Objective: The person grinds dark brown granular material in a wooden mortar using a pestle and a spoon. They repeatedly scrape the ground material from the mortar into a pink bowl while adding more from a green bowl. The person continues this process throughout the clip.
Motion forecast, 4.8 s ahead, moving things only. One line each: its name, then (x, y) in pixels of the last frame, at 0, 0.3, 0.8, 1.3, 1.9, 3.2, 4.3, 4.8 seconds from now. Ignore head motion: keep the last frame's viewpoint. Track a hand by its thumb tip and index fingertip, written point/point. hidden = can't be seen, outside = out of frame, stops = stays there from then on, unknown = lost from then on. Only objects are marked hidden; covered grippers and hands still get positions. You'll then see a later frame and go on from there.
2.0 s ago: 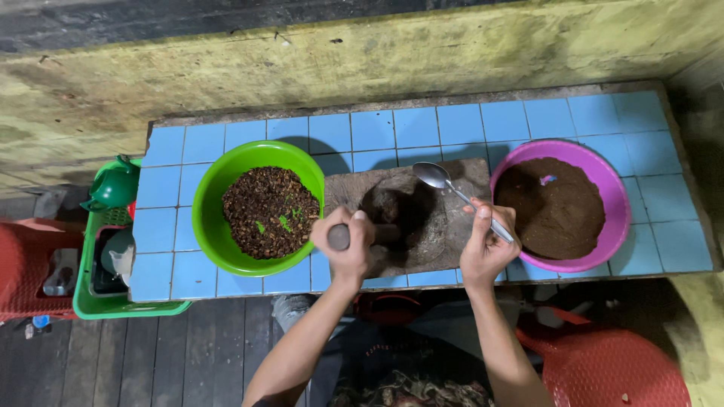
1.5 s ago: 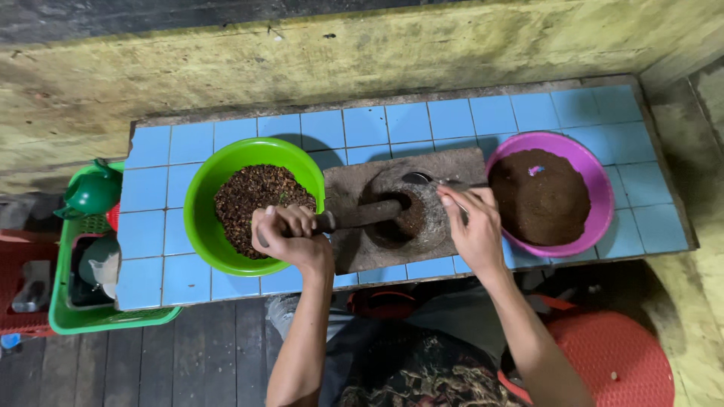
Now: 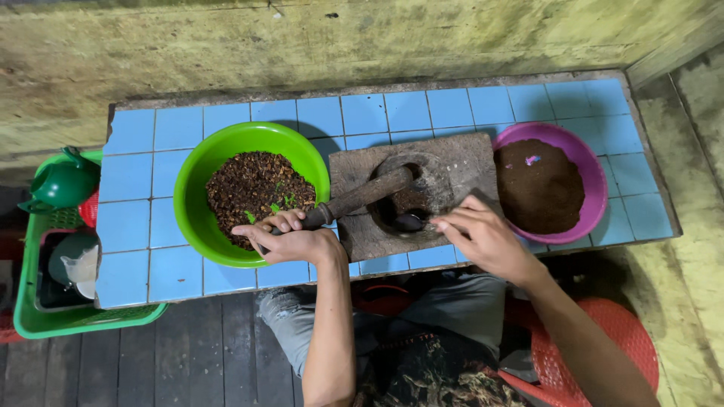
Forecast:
metal spoon: (437, 223) (443, 183) (443, 219) (430, 216) (446, 205) (442, 185) (437, 203) (428, 205)
right hand: (440, 224)/(432, 226) (449, 193)/(443, 190) (444, 221)/(436, 220) (432, 218)/(423, 218) (450, 205)/(443, 210) (448, 200)/(436, 194) (440, 211)/(436, 210) (434, 205)/(430, 207)

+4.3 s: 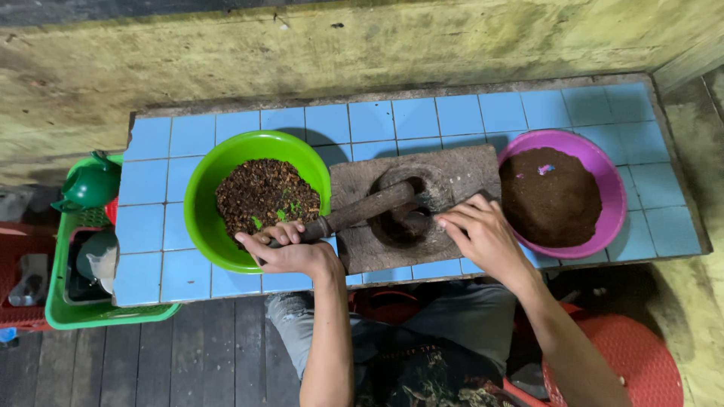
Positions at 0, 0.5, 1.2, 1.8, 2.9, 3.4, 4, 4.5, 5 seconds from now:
wooden pestle: (342, 218) (342, 217) (371, 201) (406, 212) (423, 211) (415, 218) (399, 207) (404, 205) (404, 214)
metal spoon: (439, 217) (430, 219) (494, 167) (493, 175) (496, 178) (495, 181) stops
left hand: (239, 238)/(269, 243) (245, 230)/(270, 240) (330, 171)/(336, 201) (407, 181)/(406, 219) (421, 182)/(418, 217) (409, 191)/(403, 225) (408, 171)/(406, 205) (422, 175)/(420, 206) (423, 185)/(415, 213)
right hand: (441, 225)/(437, 224) (435, 218)/(432, 220) (526, 179)/(506, 178) (528, 188)/(507, 188) (527, 190)/(506, 191) (528, 194)/(506, 196) stops

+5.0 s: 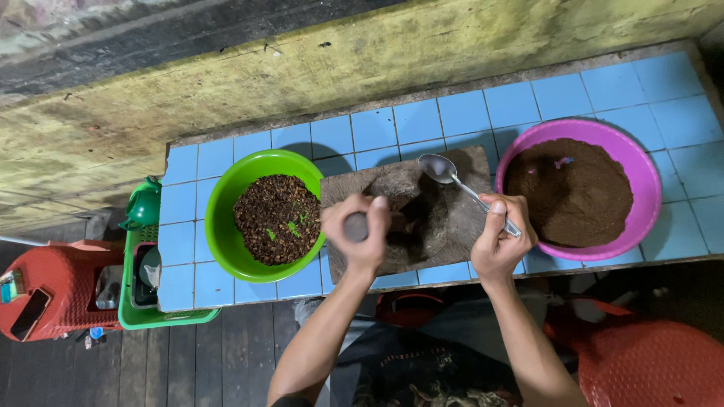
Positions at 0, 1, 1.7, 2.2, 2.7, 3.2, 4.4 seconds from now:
left hand: (384, 198)/(381, 225) (368, 196)/(369, 228) (377, 191)/(378, 224) (368, 200)/(369, 229) (376, 193)/(380, 221) (373, 186)/(378, 217) (381, 193)/(382, 215)

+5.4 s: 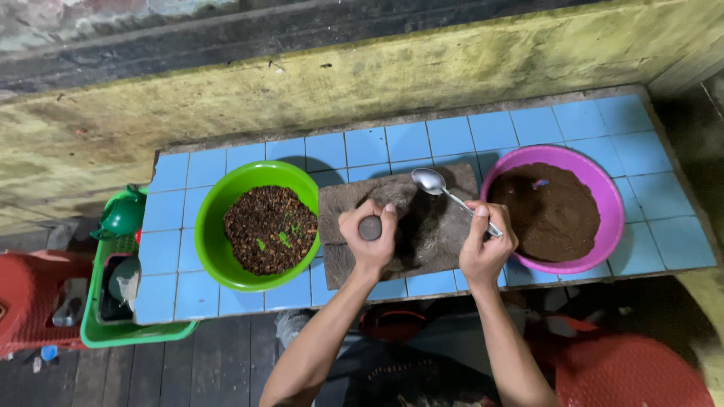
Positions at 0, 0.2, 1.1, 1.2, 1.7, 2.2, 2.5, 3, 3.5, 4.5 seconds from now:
wooden pestle: (377, 230) (367, 231) (326, 238) stops
metal spoon: (455, 198) (454, 201) (411, 226) (410, 234) (415, 237) (426, 217) (417, 228) (412, 216) (408, 230) (436, 225)
left hand: (388, 202)/(384, 229) (376, 200)/(376, 231) (255, 228)/(265, 250) (252, 231)/(263, 251) (247, 250)/(264, 261) stops
right hand: (484, 206)/(467, 211) (483, 207)/(466, 210) (409, 232)/(407, 229) (413, 237)/(411, 234) (423, 242)/(420, 240) (433, 223)/(426, 222) (421, 235)/(419, 235) (412, 231)/(407, 227) (409, 240)/(403, 237) (449, 232)/(446, 233)

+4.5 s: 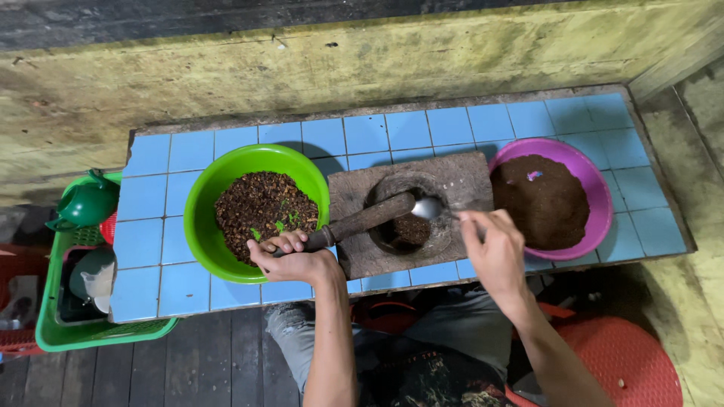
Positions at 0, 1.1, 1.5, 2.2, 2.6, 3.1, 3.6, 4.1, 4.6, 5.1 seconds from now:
metal spoon: (450, 214) (455, 205) (451, 205) (455, 200) (453, 200) (442, 205) (439, 227) (442, 219) (447, 198) (433, 236)
right hand: (465, 221)/(459, 222) (476, 201)/(468, 208) (466, 205)/(462, 211) (467, 203)/(464, 206) (472, 199)/(464, 204) (445, 205)/(441, 211) (446, 223)/(444, 226) (451, 217)/(444, 221) (457, 205)/(452, 201) (441, 241)/(436, 239)

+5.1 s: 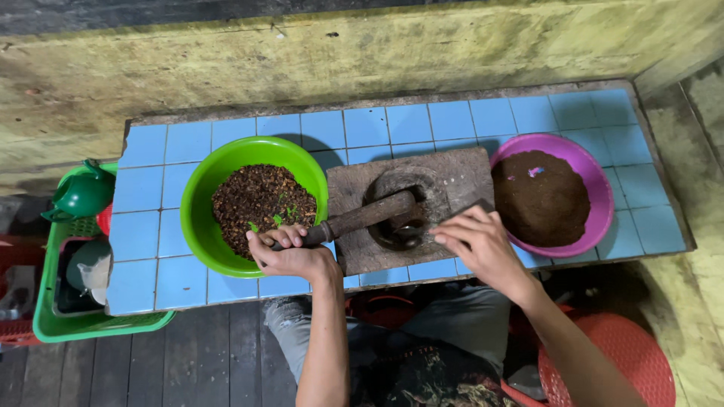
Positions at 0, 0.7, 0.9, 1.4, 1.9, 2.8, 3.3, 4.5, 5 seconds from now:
metal spoon: (432, 233) (432, 234) (441, 230) (434, 200) (441, 223) (429, 229) (437, 223) (444, 213) (437, 235)
right hand: (440, 238)/(434, 236) (442, 239)/(436, 236) (452, 241)/(447, 238) (436, 210)/(429, 207) (452, 234)/(445, 228) (438, 237)/(432, 235) (446, 231)/(440, 227) (449, 226)/(444, 221) (445, 244)/(438, 241)

